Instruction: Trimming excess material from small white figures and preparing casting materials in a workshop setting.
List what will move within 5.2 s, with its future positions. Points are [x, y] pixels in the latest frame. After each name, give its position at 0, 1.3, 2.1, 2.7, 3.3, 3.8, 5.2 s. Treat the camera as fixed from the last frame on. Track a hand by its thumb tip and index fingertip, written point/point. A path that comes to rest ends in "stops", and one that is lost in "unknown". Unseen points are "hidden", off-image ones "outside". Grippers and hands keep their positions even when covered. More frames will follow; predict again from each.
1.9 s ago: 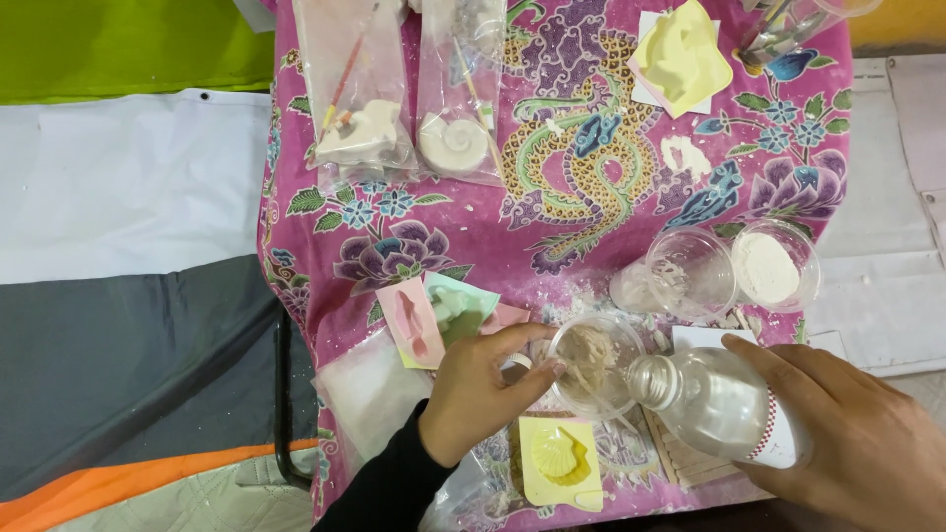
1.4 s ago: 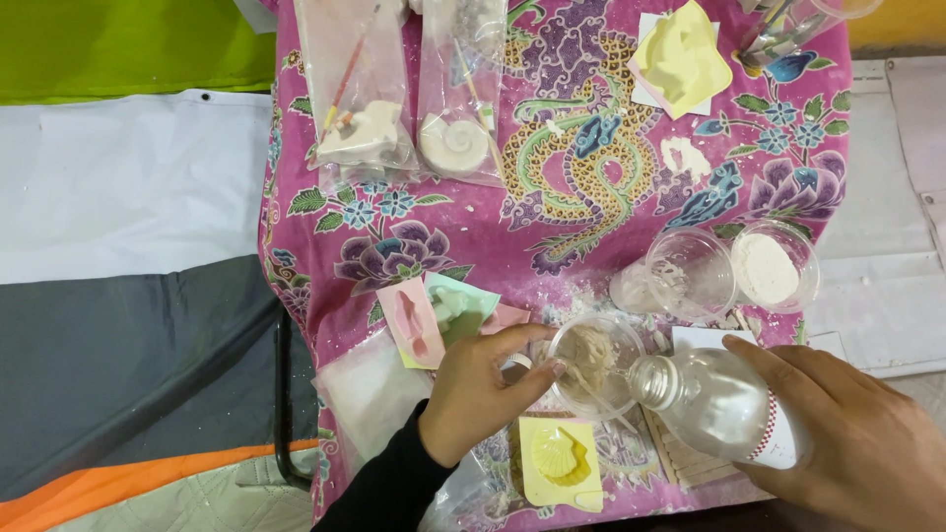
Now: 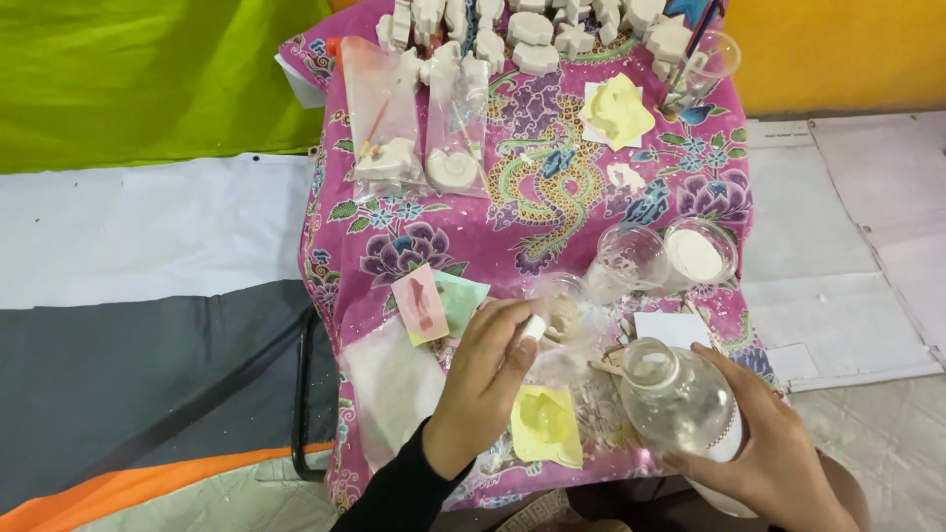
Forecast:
clear plastic water bottle: [681, 405] [656, 378] [684, 431] [678, 420] [677, 358] [656, 350] [659, 347]
white bottle cap: [531, 331] [612, 344] [683, 399] [614, 354] [527, 369] stops
left hand: [531, 337]/[543, 298] [642, 373]/[612, 319] [730, 435]/[675, 363] [623, 374]/[604, 324] [539, 394]/[543, 336] stops
right hand: [668, 461]/[699, 352] [641, 424]/[687, 330] [649, 463]/[734, 387] [654, 470]/[715, 374] [682, 408]/[695, 312] [674, 398]/[666, 301] [666, 399]/[670, 299]

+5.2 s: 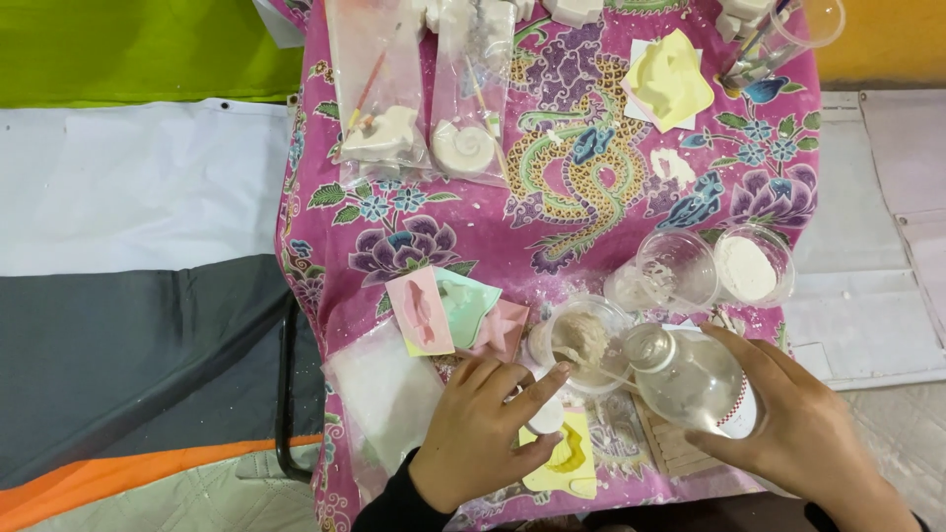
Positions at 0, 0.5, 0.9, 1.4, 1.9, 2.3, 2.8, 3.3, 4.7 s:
clear plastic water bottle: [692, 380] [698, 447] [685, 503] outside outside [873, 295] [865, 298] stops
white bottle cap: [544, 414] [592, 442] [678, 525] outside outside outside outside stops
clear cup of beige plaster mix: [582, 343] [582, 343] [582, 343] [582, 343] [582, 343] [590, 342] [578, 340] [576, 384] [575, 394]
small stirring stick: [569, 355] [569, 355] [569, 355] [569, 355] [569, 355] [582, 353] [572, 350] [584, 402] [582, 389]
left hand: [554, 428]/[565, 369] [605, 467]/[592, 378] outside/[676, 462] outside [610, 439]/[538, 300] [613, 398]/[540, 279] [607, 385]/[538, 284] [604, 416]/[551, 343] [614, 452]/[581, 367]
right hand: [693, 438]/[711, 325] [673, 496]/[727, 398] outside/[729, 454] outside [910, 386]/outside [833, 288]/outside [870, 339]/outside [591, 440]/[597, 417] [592, 403]/[590, 402]

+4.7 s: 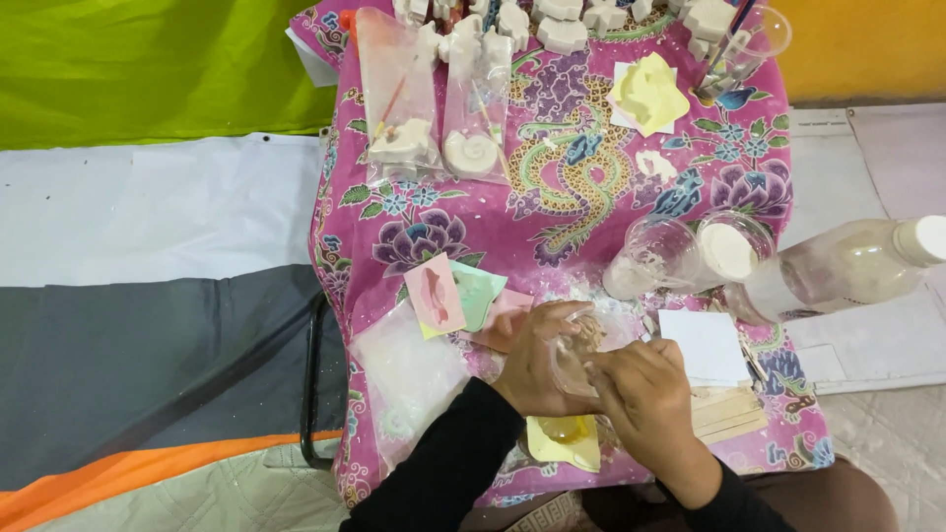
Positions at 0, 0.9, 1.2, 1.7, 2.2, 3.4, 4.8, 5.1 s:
small stirring stick: [582, 359] [583, 355] [584, 356] [585, 356] [591, 345] [609, 361] [589, 339] [587, 342]
left hand: [611, 409]/[578, 330] [617, 390]/[579, 330] [612, 390]/[581, 328] [615, 396]/[582, 332] [615, 402]/[586, 328] [620, 404]/[591, 330] [613, 390]/[573, 313] [617, 388]/[575, 313]
right hand: [590, 365]/[588, 366] [604, 355]/[582, 358] [612, 366]/[588, 370] [597, 362]/[598, 378] [610, 346]/[603, 356] [623, 366]/[630, 372] [611, 339]/[606, 350] [605, 340]/[610, 361]

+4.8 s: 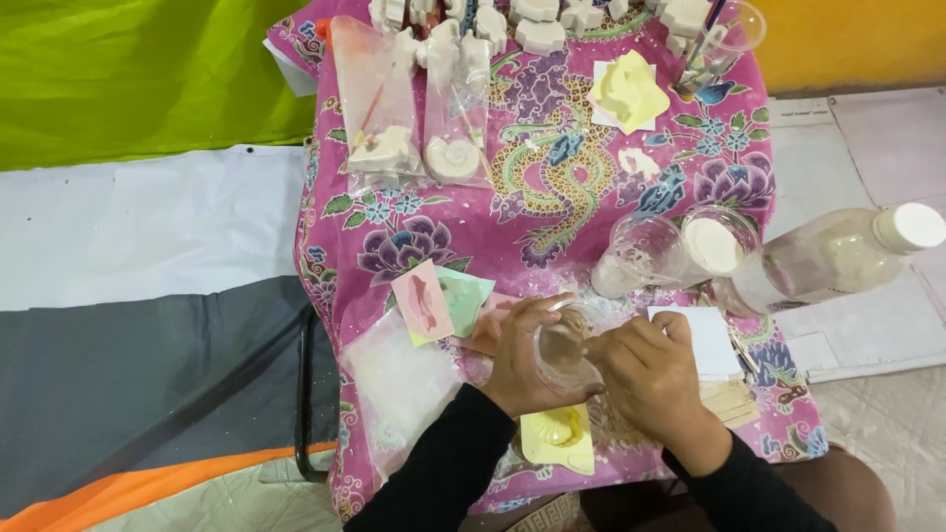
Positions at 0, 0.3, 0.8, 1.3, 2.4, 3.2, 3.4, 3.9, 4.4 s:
clear plastic water bottle: [822, 262] [822, 262] [822, 262] [822, 262] [891, 289] [677, 443] [686, 398] [698, 390] [690, 376]
white bottle cap: [913, 226] [913, 226] [913, 226] [913, 226] outside [753, 457] [722, 398] [542, 376] hidden
clear cup of beige plaster mix: [566, 350] [566, 349] [566, 348] [570, 344] [567, 312] stops
left hand: [603, 393]/[559, 317] [606, 391]/[561, 317] [604, 380]/[557, 319] [602, 386]/[555, 314] [540, 359]/[475, 283] [726, 471]/[748, 384] [745, 423]/[692, 335] [570, 399]/[550, 337] [557, 414]/[558, 348]
right hand: [598, 341]/[594, 353] [592, 343]/[598, 364] [579, 348]/[579, 357] [578, 355]/[584, 355] [831, 296]/outside [677, 503]/[682, 368] [658, 450]/[727, 346] [691, 450]/[731, 337] [692, 433]/[717, 324]

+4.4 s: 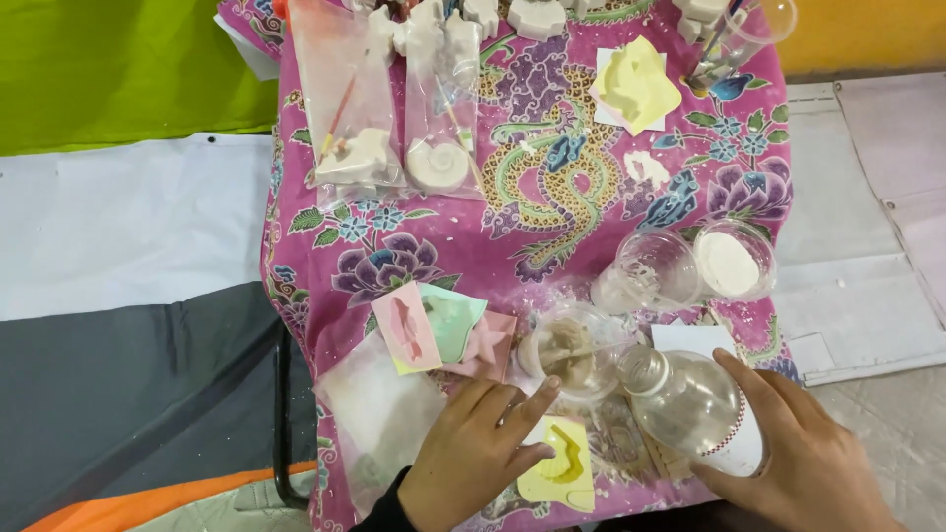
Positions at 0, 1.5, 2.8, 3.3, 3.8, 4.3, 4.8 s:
clear plastic water bottle: [695, 406] [690, 405] [689, 406] [687, 405] [698, 450] [668, 531] outside
white bottle cap: hidden hidden hidden hidden [521, 436] outside outside
left hand: [553, 452]/[555, 385] [552, 463]/[556, 390] [554, 462]/[556, 391] [555, 460]/[555, 389] [555, 456]/[535, 378] outside/[640, 489] outside
right hand: [696, 468]/[726, 352] [705, 464]/[713, 343] [708, 467]/[712, 343] [697, 463]/[713, 347] [680, 509]/[732, 395] outside/[711, 466] outside/[698, 506]

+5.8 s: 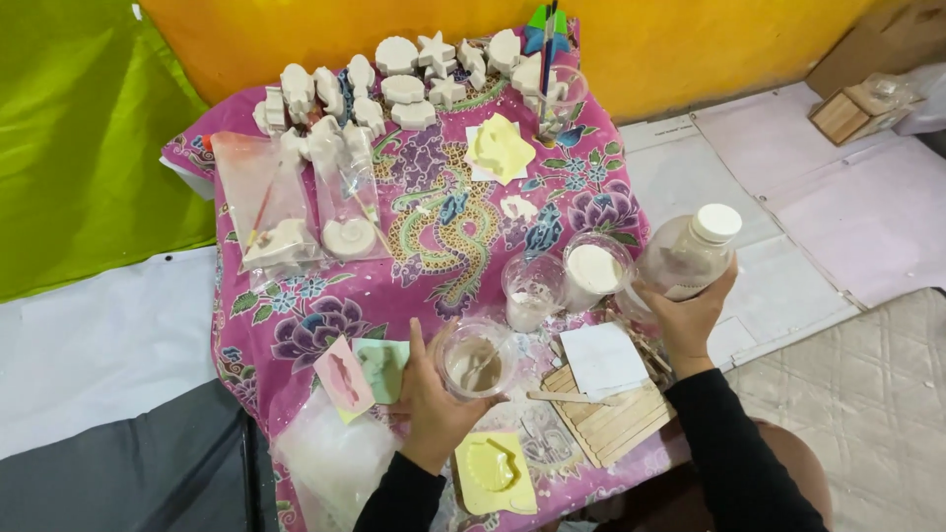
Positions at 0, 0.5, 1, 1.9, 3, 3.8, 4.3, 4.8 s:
clear cup of beige plaster mix: [475, 359] [471, 361] [496, 376] [501, 374] [515, 361] [512, 364] [512, 364] [503, 368]
small stirring stick: [477, 366] [473, 370] [494, 380] [498, 379] [508, 373] [506, 374] [505, 374] [497, 376]
clear plastic spoon: [532, 293] [532, 293] [533, 296] [538, 289] [534, 289] [526, 298] [546, 297] [556, 290]
left hand: [506, 397]/[413, 320] [505, 391]/[415, 326] [520, 413]/[475, 340] [523, 410]/[480, 337] [525, 406]/[500, 329] [527, 404]/[503, 325] [527, 403]/[500, 328] [522, 405]/[479, 326]
right hand: [639, 284]/[724, 244] [615, 319]/[622, 288] [542, 293]/[552, 295] [541, 279]/[555, 288] [547, 287]/[546, 285] [530, 296]/[531, 291] [556, 275]/[551, 276] [618, 278]/[611, 281]

